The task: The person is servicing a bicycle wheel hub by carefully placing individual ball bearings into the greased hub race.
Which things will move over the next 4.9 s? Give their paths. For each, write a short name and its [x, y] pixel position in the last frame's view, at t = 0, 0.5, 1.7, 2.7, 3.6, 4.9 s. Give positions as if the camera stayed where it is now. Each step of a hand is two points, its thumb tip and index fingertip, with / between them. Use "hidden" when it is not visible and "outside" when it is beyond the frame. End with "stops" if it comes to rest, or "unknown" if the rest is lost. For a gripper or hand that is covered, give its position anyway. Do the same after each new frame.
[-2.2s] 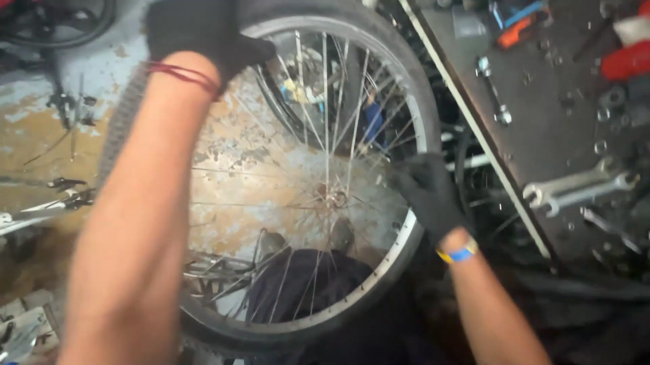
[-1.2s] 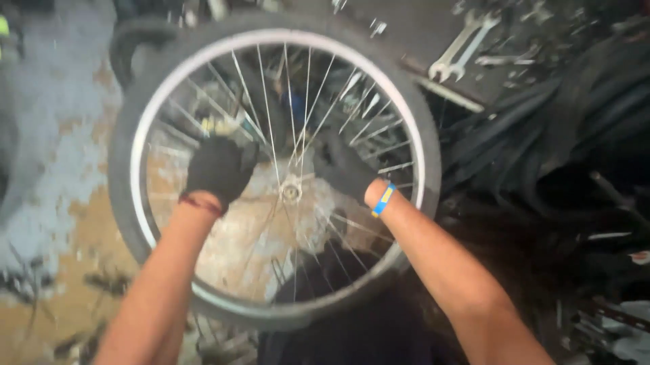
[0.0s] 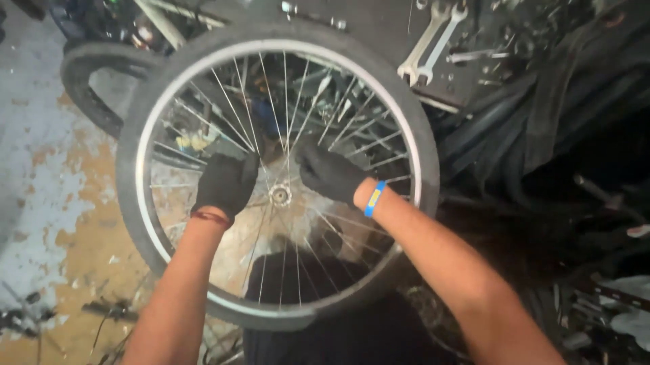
left hand: [255, 167]/[243, 184] [251, 161]/[247, 163] [283, 214]/[263, 198] [283, 220]/[263, 202] [281, 219]/[265, 204] [317, 234]/[317, 223]
right hand: [303, 180]/[298, 168] [325, 159]/[329, 148] [285, 192]/[292, 179] [282, 194]/[284, 180] [395, 26]/[399, 17] [396, 23]/[394, 28]

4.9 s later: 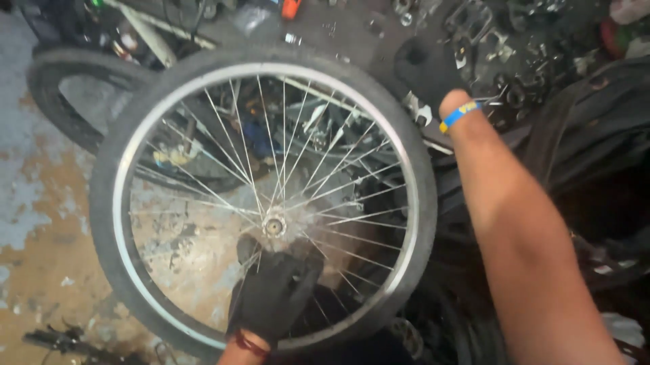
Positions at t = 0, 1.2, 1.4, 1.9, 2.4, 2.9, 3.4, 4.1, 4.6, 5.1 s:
bicycle wheel with silver rim and black tire: [274, 226] [263, 231] [263, 230] [262, 232] [264, 231] [265, 231] [264, 227] [260, 239] [285, 229] [294, 220]
left hand: [310, 276]/[310, 262] [277, 246]/[261, 234] [277, 246]/[261, 234] [276, 246]/[261, 235] [276, 247]/[261, 237] [272, 244]/[260, 234] [275, 247]/[262, 233] [338, 241]/[337, 224] [375, 203]/[367, 186] [383, 188]/[376, 185]
right hand: [401, 62]/[399, 67] [274, 231]/[277, 224] [274, 228]/[276, 220] [272, 224]/[268, 217] [274, 225]/[271, 216] [276, 219]/[273, 210] [272, 224]/[269, 216] [324, 191]/[292, 172] [400, 95]/[393, 94] [381, 61]/[382, 57]

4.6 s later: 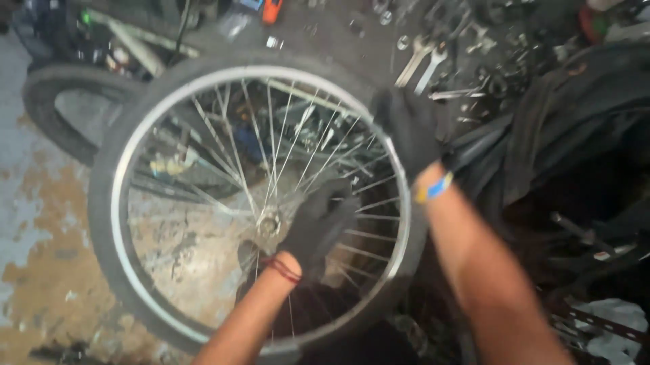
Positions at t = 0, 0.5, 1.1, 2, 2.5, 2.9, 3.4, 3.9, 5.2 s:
bicycle wheel with silver rim and black tire: [268, 225] [276, 216] [275, 217] [280, 214] [274, 194] [261, 222] [256, 227] [257, 225] [257, 211]
left hand: [357, 197]/[350, 182] [364, 181]/[358, 180] [354, 189]/[352, 185] [356, 183]/[358, 185] [301, 178]/[305, 173] [229, 227]/[220, 221] [257, 238]/[236, 227] stops
right hand: [376, 92]/[370, 91] [360, 61]/[361, 58] [369, 55]/[369, 62] [380, 52]/[377, 45] [377, 78]/[381, 86] [294, 203]/[288, 192] [268, 212]/[262, 201] [278, 188]/[277, 177] [294, 210]/[298, 200]

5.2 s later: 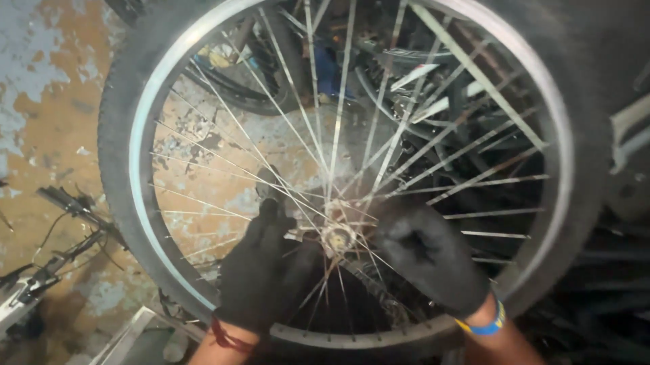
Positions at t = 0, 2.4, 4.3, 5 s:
bicycle wheel with silver rim and black tire: [338, 237] [342, 235] [371, 222] [344, 238]
left hand: [316, 248]/[296, 221] [302, 291]/[309, 269] outside [282, 261]/[276, 252]
right hand: [383, 245]/[396, 238] [385, 217]/[395, 216] [392, 211]/[393, 215] [401, 215]/[404, 204]

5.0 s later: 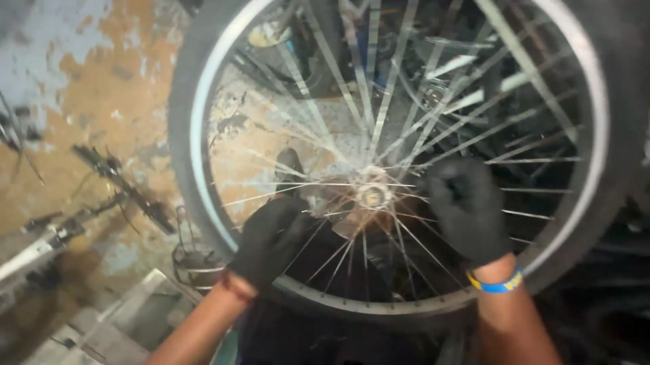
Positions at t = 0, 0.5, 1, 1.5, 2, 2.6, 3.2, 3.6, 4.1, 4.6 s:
left hand: [313, 211]/[308, 203] [316, 202]/[325, 205] [311, 178]/[327, 167] [323, 179]/[311, 184] [314, 196]/[323, 188] [319, 193]/[332, 202] [323, 208]/[345, 206] [328, 212]/[347, 202] [324, 205]/[347, 198] [326, 210]/[327, 214]
right hand: [431, 178]/[435, 167] [435, 173]/[445, 173] stops

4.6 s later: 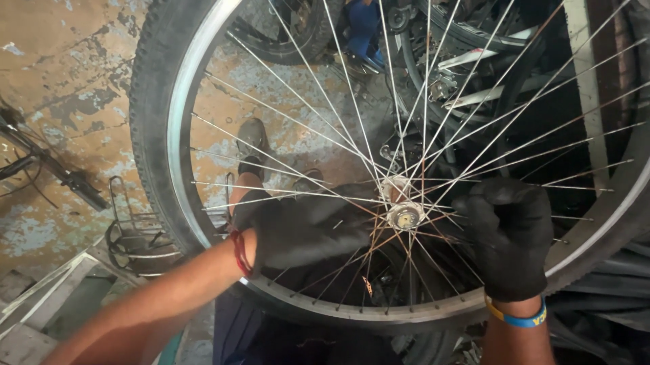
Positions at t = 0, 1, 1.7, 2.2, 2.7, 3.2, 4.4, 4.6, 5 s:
left hand: [363, 239]/[354, 238] [370, 244]/[365, 229] [374, 253]/[357, 247] [367, 259]/[387, 204] [356, 263]/[386, 202] [329, 252]/[360, 224] [332, 248]/[352, 246] [341, 245]/[361, 232] [310, 267]/[329, 228]

